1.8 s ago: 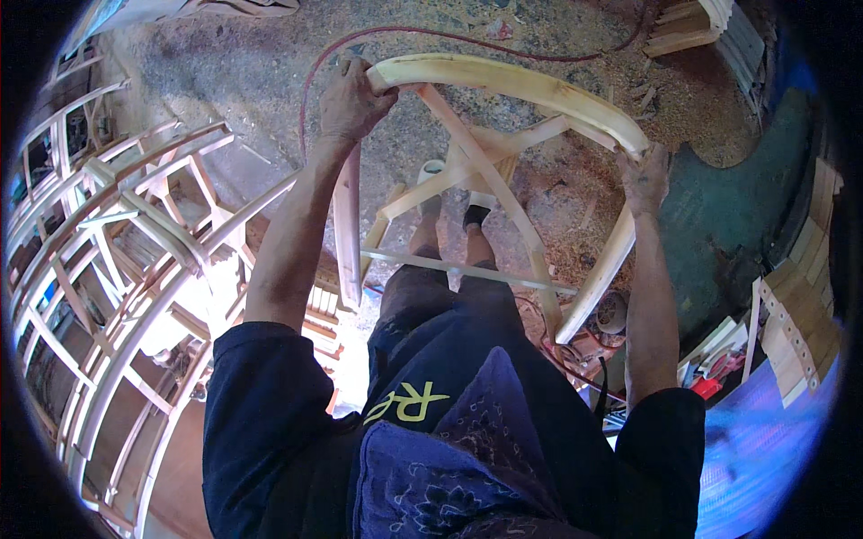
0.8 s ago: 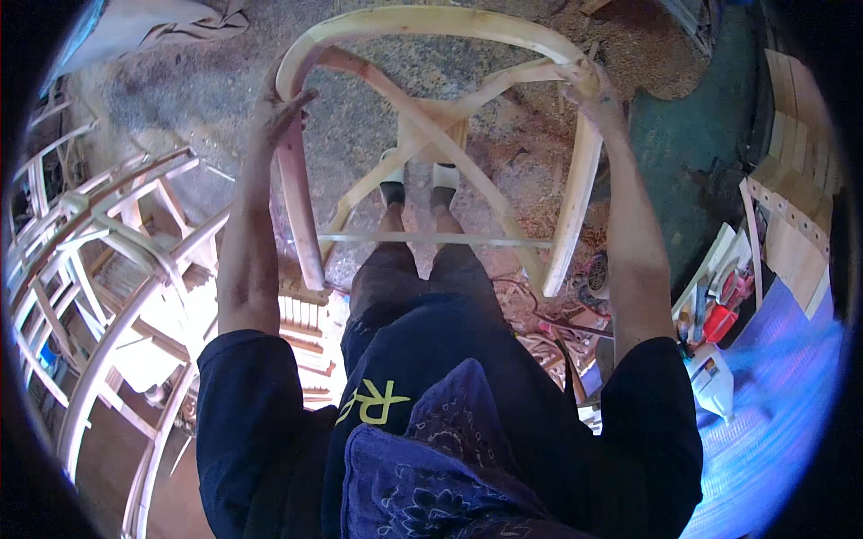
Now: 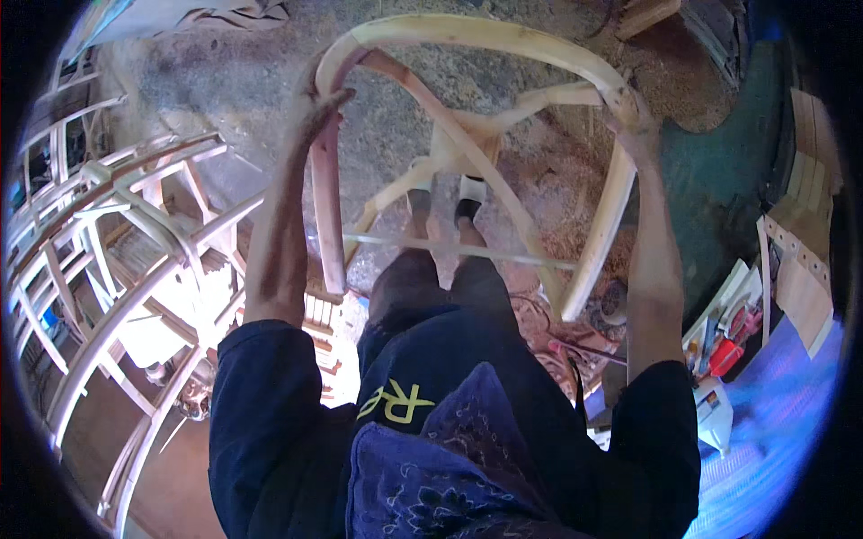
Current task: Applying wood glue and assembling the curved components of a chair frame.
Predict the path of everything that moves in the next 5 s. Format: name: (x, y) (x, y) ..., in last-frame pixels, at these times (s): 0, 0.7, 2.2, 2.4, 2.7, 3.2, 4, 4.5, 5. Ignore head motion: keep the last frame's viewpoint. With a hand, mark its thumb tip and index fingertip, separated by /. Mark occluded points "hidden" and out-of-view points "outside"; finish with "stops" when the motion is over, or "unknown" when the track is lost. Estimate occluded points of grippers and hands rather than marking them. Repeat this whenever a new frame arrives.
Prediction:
curved U-shaped wooden rail: (475, 32) (486, 16) (460, 115) (464, 116) (476, 115) stops
white glue squeeze bottle: hidden hidden hidden hidden hidden (578, 473) (578, 473) (578, 473) (564, 458)
left hand: (352, 92)/(331, 55) (341, 90)/(320, 64) (364, 177)/(351, 145) (371, 169)/(355, 140) (333, 48)/(327, 43) (346, 36)/(334, 34) (499, 172)/(494, 174) (498, 198)/(488, 204) (499, 210)/(485, 217)
right hand: (604, 108)/(619, 81) (633, 122)/(648, 93) (558, 218)/(567, 189) (557, 222)/(573, 193) (563, 231)/(586, 213) (627, 322)/(642, 314) (625, 419)/(629, 414) (586, 456)/(574, 461) (567, 433)/(578, 437)

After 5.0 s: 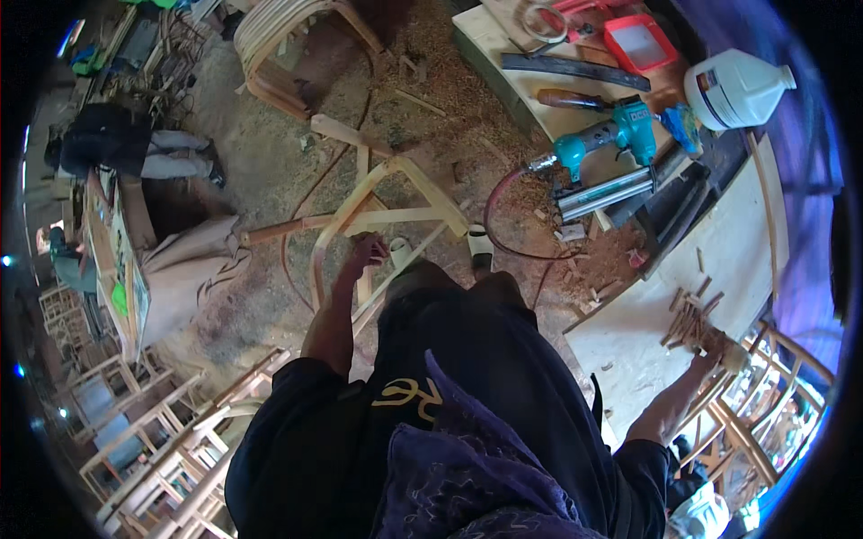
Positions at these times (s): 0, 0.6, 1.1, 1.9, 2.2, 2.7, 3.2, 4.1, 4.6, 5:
white glue squeeze bottle: (725, 350) (433, 121) (192, 218) (205, 236) (214, 235) (210, 238) (210, 240) (206, 246) (207, 242) (211, 234)
small wooden dowel: hidden hidden hidden (321, 308) (324, 311) hidden hidden (333, 300) stops
left hand: (375, 233)/(379, 244) (354, 267)/(362, 272) (303, 296)/(309, 299) (319, 298)/(325, 299) (322, 300)/(329, 302) (320, 303)/(327, 299) (320, 303)/(326, 295) (333, 300)/(335, 292) stops
right hand: (703, 325)/(717, 317) (474, 162)/(468, 110) (180, 205)/(187, 169) (216, 229)/(204, 214) (217, 231)/(212, 215) (225, 235)/(217, 221) (225, 231)/(213, 222) (220, 238)/(210, 230) (220, 233)/(208, 225) (223, 224)/(211, 216)

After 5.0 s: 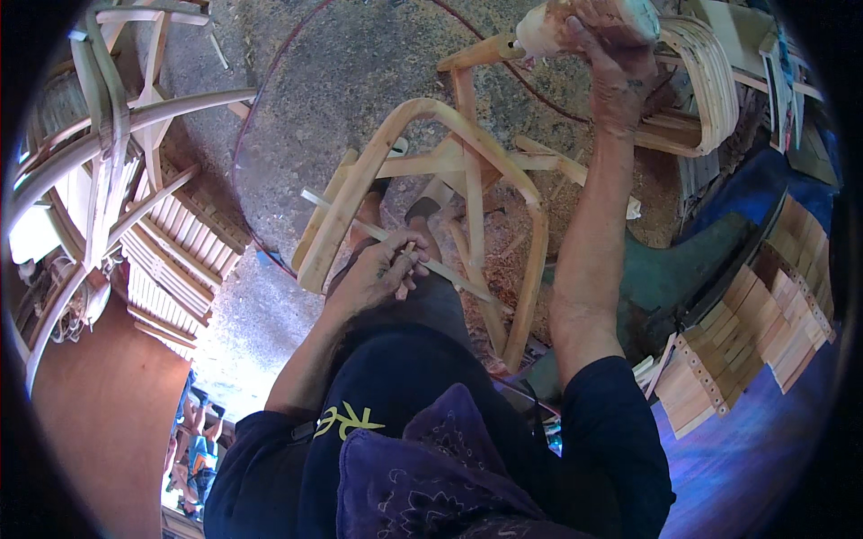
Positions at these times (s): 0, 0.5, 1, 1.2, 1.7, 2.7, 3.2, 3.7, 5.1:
white glue squeeze bottle: (588, 24) (583, 23) (579, 23) (581, 24) (580, 23) (583, 25) (576, 32) (588, 40) (563, 38)
small wooden dowel: (410, 248) (408, 247) (406, 247) (406, 247) (407, 248) (404, 246) (405, 244) (407, 243) (466, 40)
left hand: (413, 254)/(422, 246) (411, 254)/(420, 247) (411, 254)/(420, 246) (411, 253)/(420, 246) (410, 252)/(420, 245) (410, 250)/(420, 243) (412, 248)/(422, 239) (412, 245)/(424, 234) (453, 42)/(452, 31)
right hand: (573, 28)/(599, 7) (570, 27)/(595, 4) (569, 28)/(594, 5) (567, 28)/(591, 5) (571, 36)/(597, 11) (586, 46)/(612, 22) (579, 44)/(607, 19) (577, 45)/(603, 21) (574, 34)/(597, 20)

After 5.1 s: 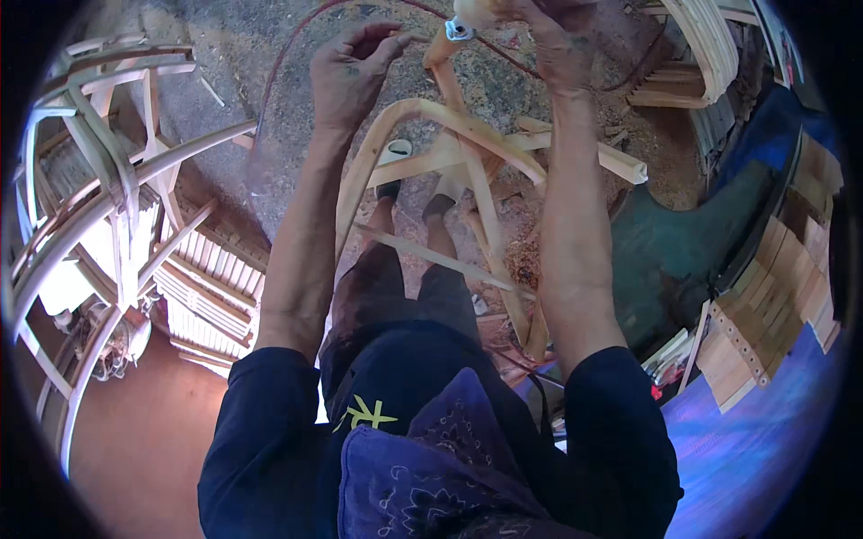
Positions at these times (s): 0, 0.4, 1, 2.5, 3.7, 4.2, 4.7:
white glue squeeze bottle: (506, 8) (526, 20) (596, 83) (665, 241) (679, 228) (690, 198) (687, 191)
left hand: (402, 42)/(400, 31) (414, 33)/(412, 23) (459, 34)/(462, 24) (609, 151)/(626, 130) (546, 235)/(545, 228) (508, 249)/(511, 240) (503, 241)/(503, 233)
right hand: (517, 1)/outside (524, 7)/outside (620, 99)/(624, 82) (675, 262)/(681, 252) (685, 239)/(694, 236) (684, 200)/(699, 195) (681, 190)/(696, 186)

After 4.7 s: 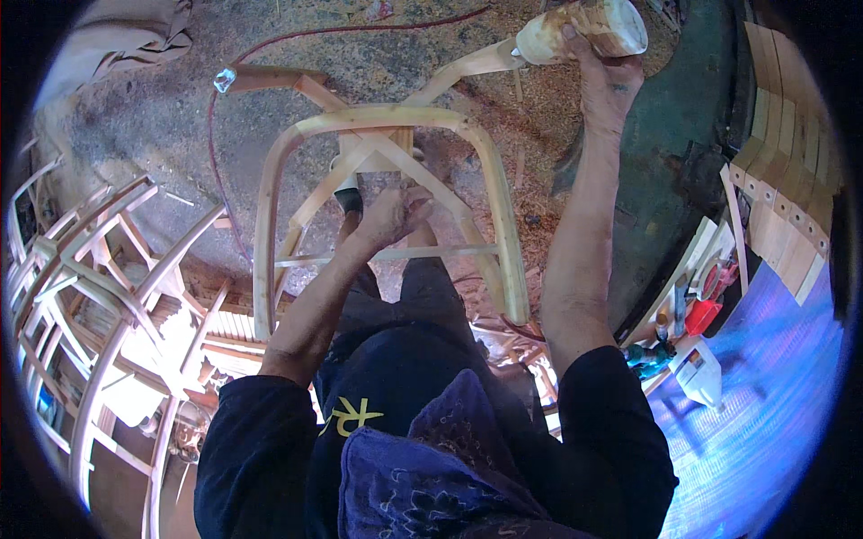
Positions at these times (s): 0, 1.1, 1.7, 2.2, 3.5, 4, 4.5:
white glue squeeze bottle: (581, 31) (586, 30) (584, 33) (581, 36) (585, 50) (585, 52) (609, 74)
left hand: (428, 210)/(427, 201) (426, 209)/(428, 195) (426, 208)/(427, 198) (426, 210)/(429, 200) (422, 203)/(424, 195) (420, 193)/(420, 185) (447, 111)/(445, 103)
right hand: (569, 34)/(592, 19) (573, 35)/(603, 16) (571, 36)/(597, 17) (571, 41)/(599, 23) (573, 56)/(597, 40) (571, 58)/(596, 40) (612, 78)/(636, 68)

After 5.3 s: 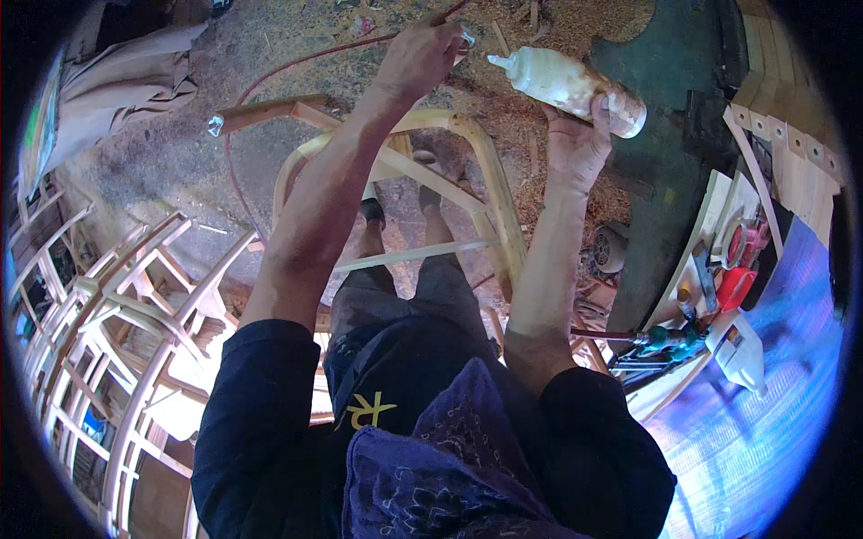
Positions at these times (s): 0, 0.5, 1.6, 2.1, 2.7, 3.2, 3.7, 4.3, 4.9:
curved U-shaped wooden rail: (398, 121) (398, 121) (379, 122) (382, 116) (379, 113) (369, 120) (379, 119) stops
white glue squeeze bottle: (573, 89) (589, 92) (582, 194) (589, 237) (583, 239) (618, 244) (639, 187) (663, 40) outside
left hand: (457, 41)/(462, 35) (468, 34)/(468, 29) (315, 284)/(281, 261) (303, 292)/(284, 267) (307, 296)/(283, 257) (266, 271)/(262, 233) (250, 244)/(233, 211) (258, 225)/(242, 211) (260, 251)/(245, 239)
right hand: (603, 101)/(603, 83) (622, 106)/(616, 87) (608, 193)/(598, 176) (614, 236)/(605, 216) (608, 243)/(595, 221) (649, 257)/(635, 225) (679, 200)/(657, 148) (701, 54)/(701, 19) outside

